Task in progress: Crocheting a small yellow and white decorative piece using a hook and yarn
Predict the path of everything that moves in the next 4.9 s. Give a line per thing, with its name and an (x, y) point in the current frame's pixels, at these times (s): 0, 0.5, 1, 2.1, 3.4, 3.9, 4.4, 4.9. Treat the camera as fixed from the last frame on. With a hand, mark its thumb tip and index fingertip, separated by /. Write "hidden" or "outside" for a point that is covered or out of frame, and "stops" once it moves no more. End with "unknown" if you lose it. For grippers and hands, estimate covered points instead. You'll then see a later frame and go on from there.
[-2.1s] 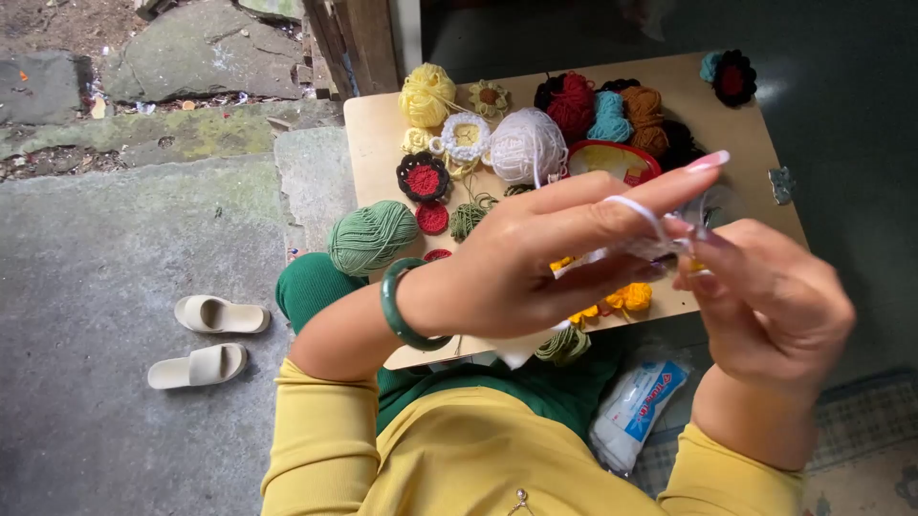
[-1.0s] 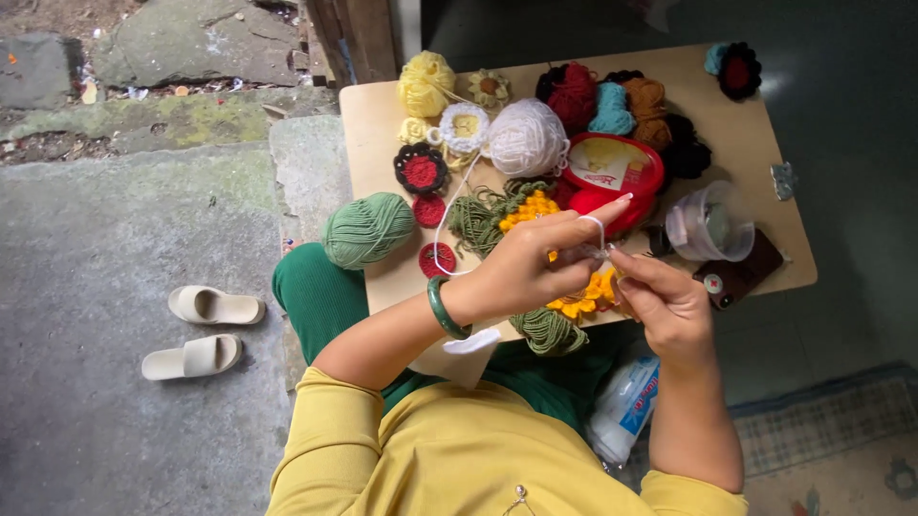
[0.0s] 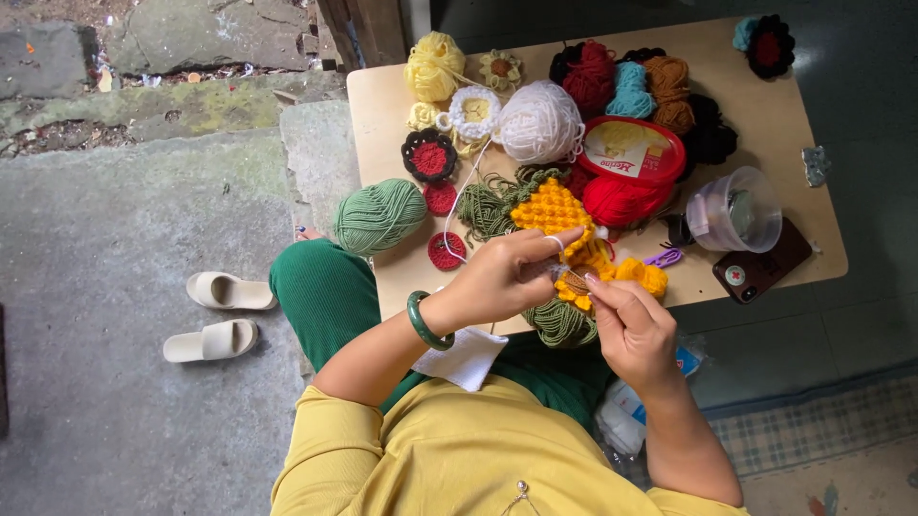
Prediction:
yellow-handled crochet hook: (590, 292) (596, 307) (595, 303) (585, 293) (597, 296) (608, 322) (604, 313) (600, 305)
left hand: (545, 279)/(573, 255) (567, 299)/(586, 273) (565, 290)/(585, 274) (563, 288)/(576, 260) (563, 291)/(586, 261) (557, 302)/(590, 273) (573, 302)/(597, 263) (571, 289)/(597, 268)
right hand: (591, 293)/(583, 280) (601, 312)/(587, 284) (606, 317)/(581, 290) (586, 298)/(576, 277) (595, 303)/(599, 283) (614, 326)/(602, 308) (613, 323)/(594, 298) (610, 317)/(585, 292)

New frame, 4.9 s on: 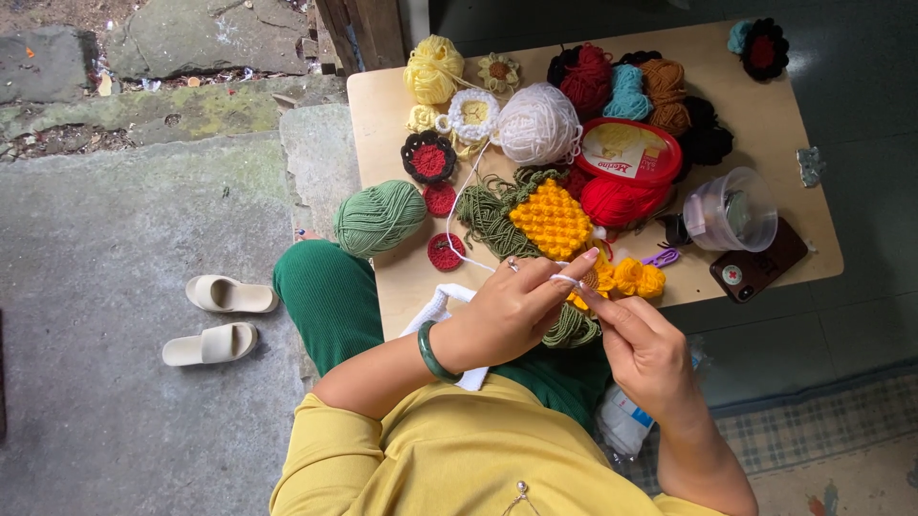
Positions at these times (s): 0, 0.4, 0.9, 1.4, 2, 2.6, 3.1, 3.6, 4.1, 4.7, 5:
white crocheted piece with strap: (468, 373) (436, 312) (434, 316) (471, 358) (467, 354) (469, 375) (470, 356) (471, 356) (471, 365) (471, 376) (469, 376)
yellow-handled crochet hook: (592, 305) (590, 305) (585, 301) (586, 303) (608, 315) (601, 296) (595, 309) (606, 326) (586, 309) (593, 305) (588, 292)
left hand: (563, 290)/(588, 269) (573, 284)/(599, 250) (581, 289)/(607, 251) (556, 296)/(578, 262) (557, 309)/(599, 256) (580, 301)/(605, 270) (553, 302)/(568, 280) (553, 311)/(582, 289) (570, 309)/(584, 296) (578, 290)/(608, 253) (578, 284)/(589, 257)
right hand: (602, 317)/(577, 293) (592, 308)/(577, 281) (589, 310)/(583, 287) (600, 309)/(576, 286) (612, 323)/(597, 293) (613, 303)/(609, 276) (597, 312)/(594, 298) (611, 331)/(601, 306) (612, 328)/(587, 305) (597, 314)/(585, 289) (593, 298)/(591, 277)

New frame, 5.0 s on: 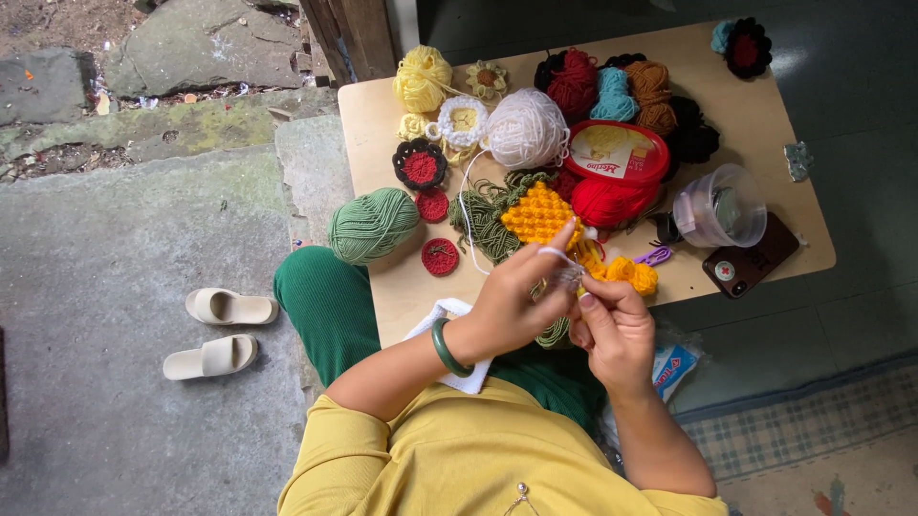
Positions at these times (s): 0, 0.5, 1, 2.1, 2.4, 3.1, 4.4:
white crocheted piece with strap: (465, 378) (463, 359) (462, 357) (459, 354) (462, 355) (472, 243) (482, 345)
yellow-handled crochet hook: (582, 291) (585, 301) (602, 313) (595, 319) (603, 322) (530, 304) (599, 273)
left hand: (570, 284)/(579, 256) (547, 285)/(567, 262) (556, 305)/(597, 258) (539, 302)/(570, 265) (552, 307)/(584, 270) (473, 297)/(453, 198) (564, 279)/(579, 245)
right hand: (588, 297)/(584, 276) (600, 311)/(571, 283) (611, 320)/(594, 290) (599, 327)/(590, 315) (614, 332)/(600, 308) (560, 324)/(501, 288) (606, 281)/(600, 249)

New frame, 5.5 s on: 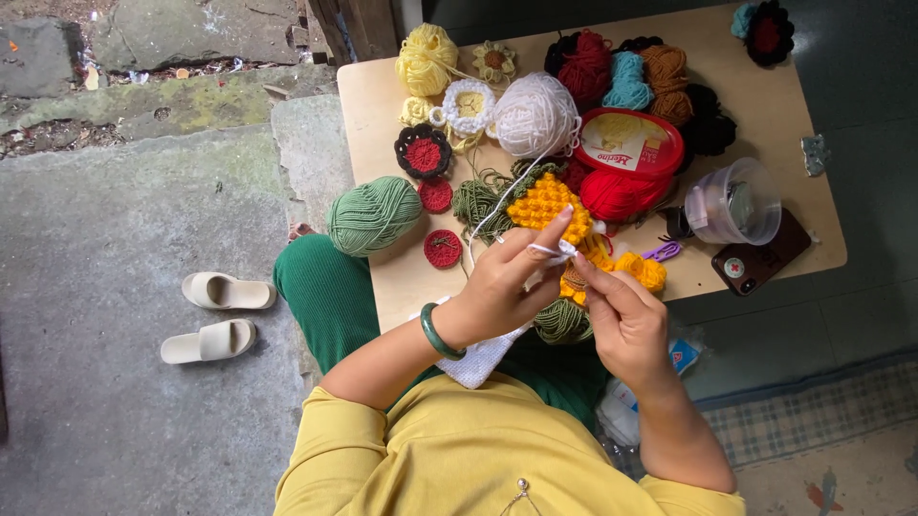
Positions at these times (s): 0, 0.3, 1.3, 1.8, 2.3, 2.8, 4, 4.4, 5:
yellow-handled crochet hook: (582, 274) (579, 279) (585, 271) (585, 275) (588, 277) (585, 277) (594, 286) (594, 299) (600, 302)
left hand: (557, 266)/(572, 216) (566, 262)/(555, 194) (564, 259)/(573, 211) (574, 258)/(571, 203) (579, 263)/(570, 206) (568, 270)/(563, 175) (554, 278)/(564, 267) (544, 283)/(580, 255) (554, 283)/(586, 253)
right hand: (586, 290)/(569, 259) (584, 285)/(578, 256) (596, 289)/(579, 255) (591, 285)/(579, 253) (592, 283)/(586, 249) (591, 276)/(577, 256) (595, 290)/(596, 274) (598, 305)/(590, 295) (606, 307)/(596, 295)

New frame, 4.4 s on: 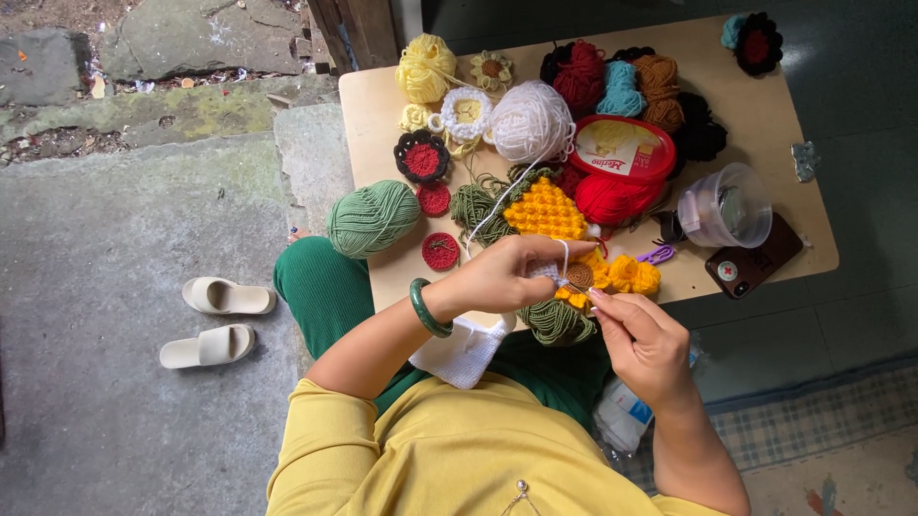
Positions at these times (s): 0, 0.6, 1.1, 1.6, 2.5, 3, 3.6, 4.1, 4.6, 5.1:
yellow-handled crochet hook: (591, 301) (597, 304) (601, 308) (604, 313) (600, 298) (601, 297) (607, 294) (601, 295) (612, 288) (610, 289)
left hand: (541, 285)/(577, 257) (551, 285)/(582, 255) (551, 289)/(584, 254) (554, 288)/(590, 265) (572, 278)/(575, 265) (572, 280)/(573, 269) (583, 282)/(588, 260) (589, 287)/(602, 236) (579, 279)/(583, 266) (572, 258)/(577, 250)
right hand: (595, 307)/(587, 297) (602, 309)/(592, 296) (608, 313)/(597, 298) (607, 320)/(602, 307) (604, 310)/(608, 269) (602, 309)/(607, 267) (611, 304)/(607, 263) (605, 304)/(601, 264) (613, 294)/(612, 270) (613, 302)/(610, 280)

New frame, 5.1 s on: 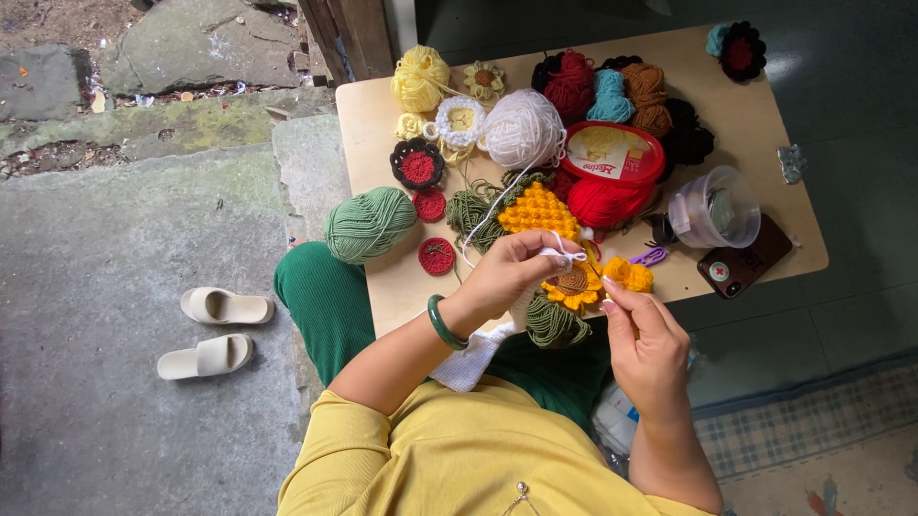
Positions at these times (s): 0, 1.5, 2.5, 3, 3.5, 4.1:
white crocheted piece with strap: (475, 354) (472, 355) (462, 380) (471, 357) stops
left hand: (567, 262)/(572, 254) (569, 295)/(582, 229) (578, 284)/(582, 228) (574, 293)/(570, 197) (569, 292)/(591, 252) (558, 301)/(575, 277)
right hand: (608, 305)/(604, 283) (611, 317)/(586, 293) (594, 308)/(590, 276) (605, 297)/(581, 275) (601, 311)/(588, 283) (592, 305)/(595, 290)

